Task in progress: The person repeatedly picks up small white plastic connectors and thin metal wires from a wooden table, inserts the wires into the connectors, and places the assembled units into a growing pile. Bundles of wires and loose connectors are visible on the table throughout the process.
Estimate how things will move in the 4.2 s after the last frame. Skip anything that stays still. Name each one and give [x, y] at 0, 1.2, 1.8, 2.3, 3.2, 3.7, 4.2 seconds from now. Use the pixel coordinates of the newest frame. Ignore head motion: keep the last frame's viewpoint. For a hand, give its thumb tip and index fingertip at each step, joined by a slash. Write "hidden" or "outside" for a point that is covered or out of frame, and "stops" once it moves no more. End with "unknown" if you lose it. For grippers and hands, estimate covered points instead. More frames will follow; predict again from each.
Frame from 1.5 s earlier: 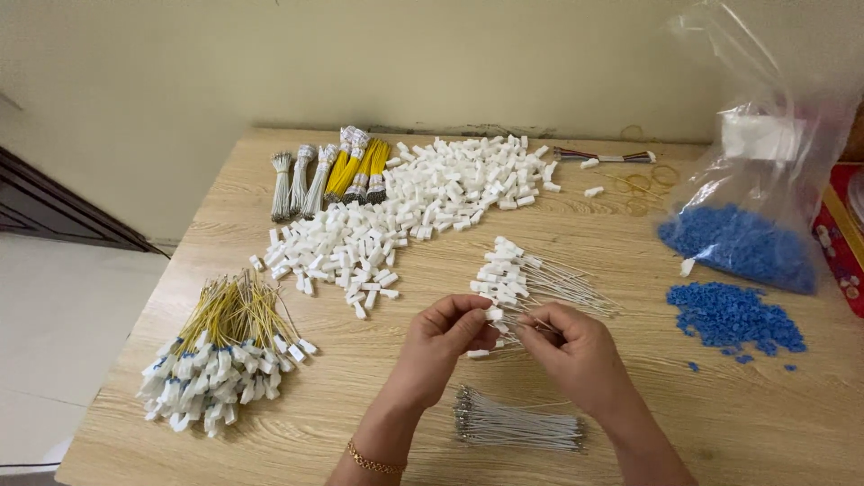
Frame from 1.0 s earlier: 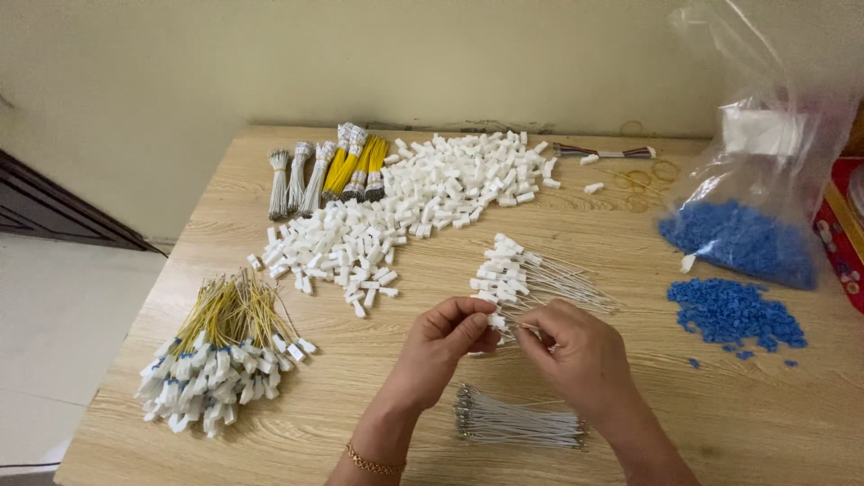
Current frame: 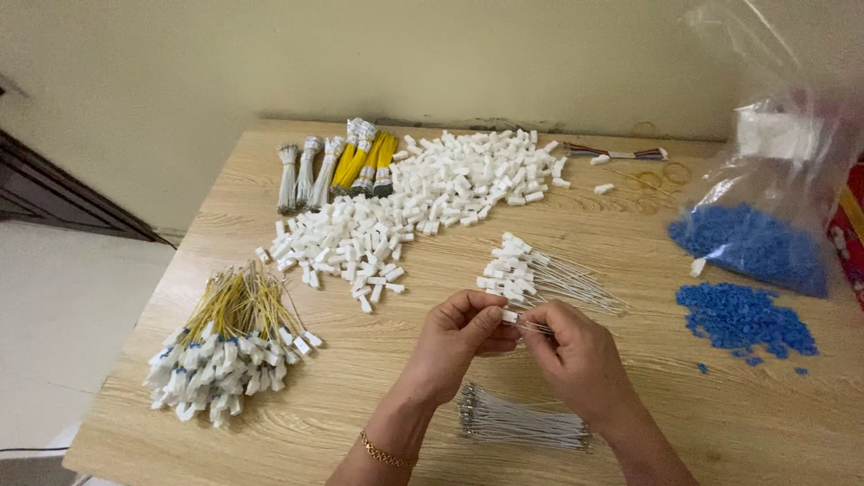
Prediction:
small bunch of thin wires: [535, 325] [539, 329] [543, 325] [538, 325] [535, 328] [539, 304] [536, 328]
left hand: [494, 308]/[504, 305] [481, 302]/[490, 294] [477, 303]/[487, 299] [487, 308]/[493, 304] [493, 312]/[495, 310] [384, 303]/[357, 300] [452, 309]/[453, 308]
right hand: [526, 330]/[531, 323] [523, 333]/[522, 322] [527, 330]/[526, 318] [521, 332]/[525, 323] [522, 332]/[523, 328] [538, 310]/[538, 306] [520, 330]/[517, 322]

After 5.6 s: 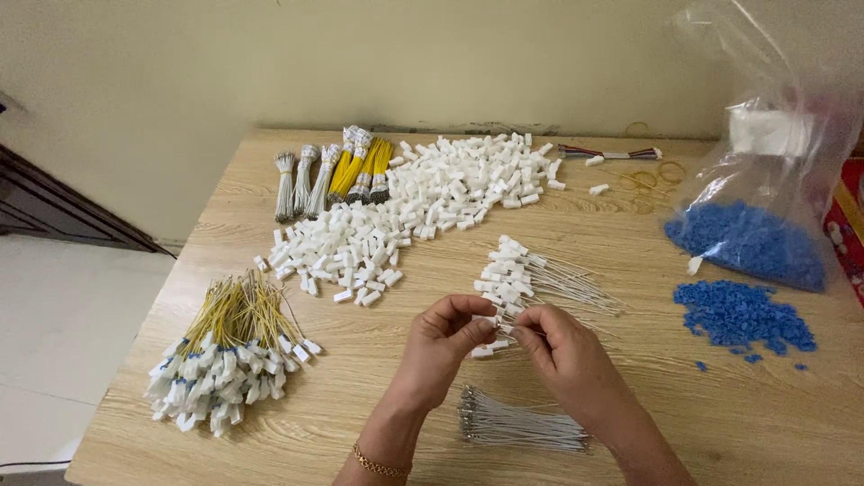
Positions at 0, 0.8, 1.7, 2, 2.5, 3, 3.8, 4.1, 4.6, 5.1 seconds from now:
small bunch of thin wires: hidden hidden [496, 377] [517, 339] [528, 327] [539, 329] [543, 329] [544, 330] [538, 337] [532, 335]
left hand: [487, 324]/[490, 309] [456, 303]/[448, 283] [411, 303]/[417, 288] [413, 299]/[417, 284] [429, 304]/[424, 293] [480, 316]/[493, 312] [494, 319]/[508, 325] [476, 308]/[499, 317] [483, 311]/[502, 324] [486, 311]/[500, 318]
right hand: [518, 333]/[523, 326] [526, 316]/[527, 307] [497, 382]/[508, 380] [515, 352]/[514, 345] [525, 341]/[520, 336] [522, 340]/[523, 335] [523, 337]/[521, 332] [524, 340]/[521, 333] [513, 343]/[527, 339] [517, 342]/[521, 333]

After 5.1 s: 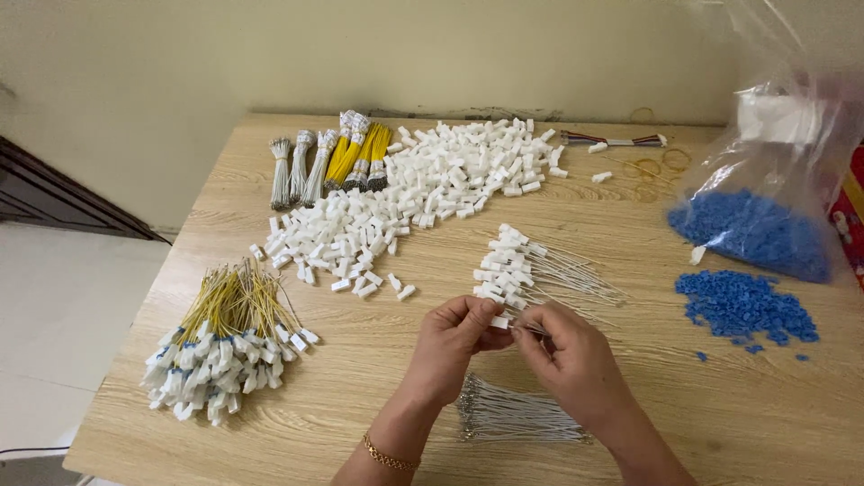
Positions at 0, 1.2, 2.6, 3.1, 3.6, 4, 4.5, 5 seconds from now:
white plastic connector: [406, 292] [466, 301] [496, 310] [498, 309] [503, 311] [505, 315] hidden hidden
white plastic connector: [394, 282] [394, 282] [394, 282] [394, 282] [394, 282] [394, 282] [412, 289] [430, 296]
small bunch of thin wires: [533, 328] [538, 306] [543, 323] [541, 323] [538, 319] [535, 323] [544, 306] [551, 313]
left hand: [486, 303]/[500, 310] [464, 303]/[469, 298] [476, 299]/[486, 289] [478, 302]/[487, 290] [485, 305]/[492, 294] [486, 308]/[493, 300] [406, 291]/[389, 271] [428, 303]/[433, 285]
right hand: [518, 335]/[521, 326] [533, 317]/[524, 308] [525, 330]/[529, 319] [528, 330]/[531, 319] [523, 328]/[530, 321] [517, 325]/[525, 323] [539, 313]/[534, 297] [532, 321]/[527, 310]

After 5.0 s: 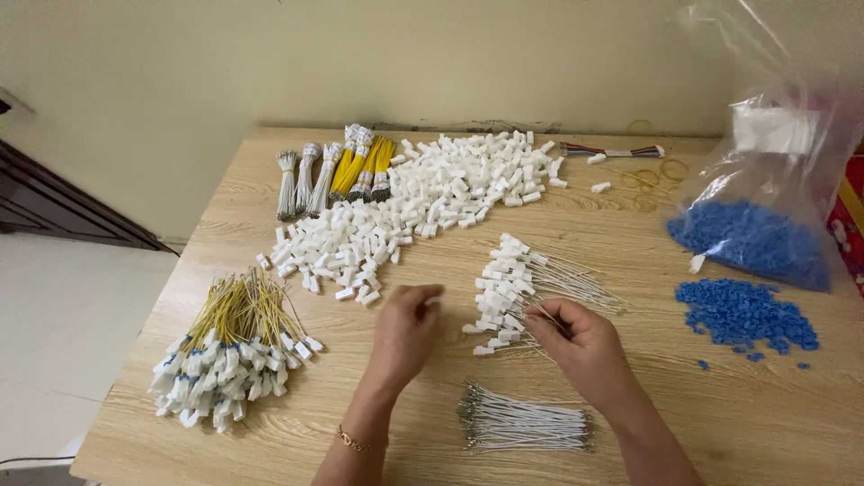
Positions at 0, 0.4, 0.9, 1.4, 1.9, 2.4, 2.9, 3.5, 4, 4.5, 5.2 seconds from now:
white plastic connector: [432, 301] [494, 321] [496, 322] [500, 326] [504, 325] hidden hidden hidden hidden hidden hidden
white plastic connector: [369, 298] [369, 298] [369, 298] [369, 298] [369, 298] hidden hidden [498, 319] [492, 324] [493, 325] [499, 328]
small bunch of thin wires: [551, 319] [544, 323] [541, 326] [537, 329] [533, 333] [522, 317] [541, 322] [538, 328] [531, 329] [531, 333] [523, 334]
left hand: [430, 309]/[435, 291] [485, 323]/[497, 312] [484, 323]/[498, 312] [486, 322]/[500, 317] [490, 315]/[504, 315] [415, 299]/[402, 282] [405, 312]/[407, 298] [487, 318]/[498, 305] [476, 311]/[495, 316] [475, 308]/[494, 318] [484, 309]/[497, 320]
right hand: [532, 327]/[527, 316] [528, 331]/[526, 321] [526, 337]/[526, 326] [523, 338]/[524, 323] [522, 340]/[525, 332] [522, 324]/[517, 316] [531, 330]/[532, 325] [522, 336]/[522, 330] [524, 339]/[526, 327] [522, 341]/[520, 334] [512, 344]/[523, 336]

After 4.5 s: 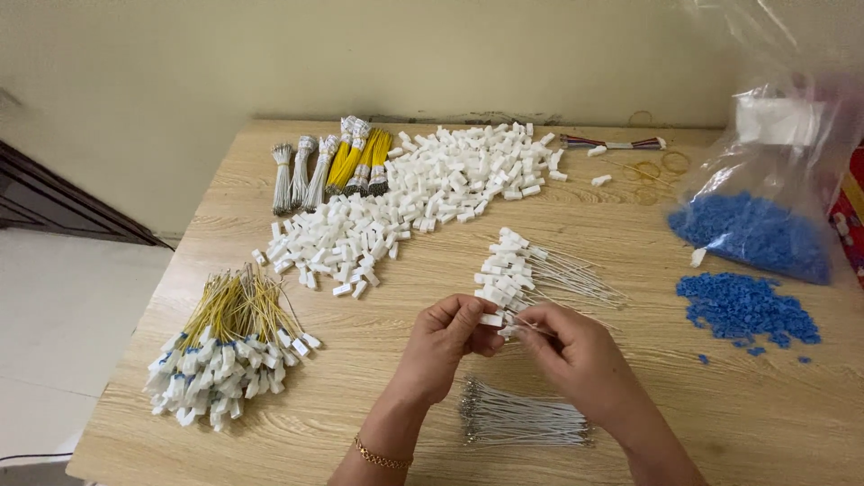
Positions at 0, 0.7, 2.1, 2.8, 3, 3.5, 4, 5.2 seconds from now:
white plastic connector: hidden hidden [449, 300] [492, 311] [496, 311] [501, 312] [504, 314] hidden
left hand: [474, 302]/[493, 313] [483, 304]/[496, 314] [444, 296]/[446, 280] [478, 310]/[485, 291] [484, 311]/[490, 295] [489, 313]/[497, 298] [494, 315]/[501, 299] [379, 285]/[381, 269]
right hand: [521, 336]/[519, 328] [511, 338]/[522, 330] [518, 327]/[516, 318] [524, 330]/[529, 319] [524, 329]/[530, 320] [522, 330]/[526, 317] [519, 328]/[525, 321] [508, 355]/[505, 346]

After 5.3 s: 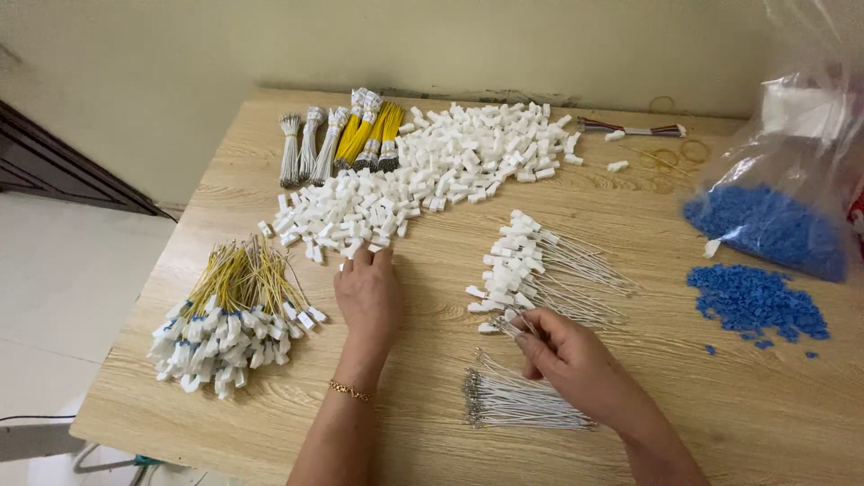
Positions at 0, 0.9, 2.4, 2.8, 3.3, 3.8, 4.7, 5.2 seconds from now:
white plastic connector: hidden [479, 297] [504, 309] [501, 309] [505, 314] [518, 307] hidden hidden
white plastic connector: hidden [372, 269] [372, 269] [372, 269] [372, 269] [372, 269] [422, 276] [517, 307]
small bunch of thin wires: [518, 327] [541, 306] [550, 318] [556, 314] [549, 320] [553, 313] [578, 312] [562, 310]
left hand: [387, 267]/[387, 250] [476, 303]/[480, 284] [506, 317]/[508, 295] [501, 314]/[504, 294] [507, 319]/[511, 301] [518, 313]/[517, 292] [419, 279]/[417, 265] [513, 313]/[516, 298]
right hand: [520, 340]/[512, 332] [529, 323]/[519, 319] [534, 327]/[529, 313] [539, 327]/[539, 320] [530, 331]/[536, 326] [560, 310]/[548, 312] [557, 318]/[559, 304] [546, 323]/[545, 316]

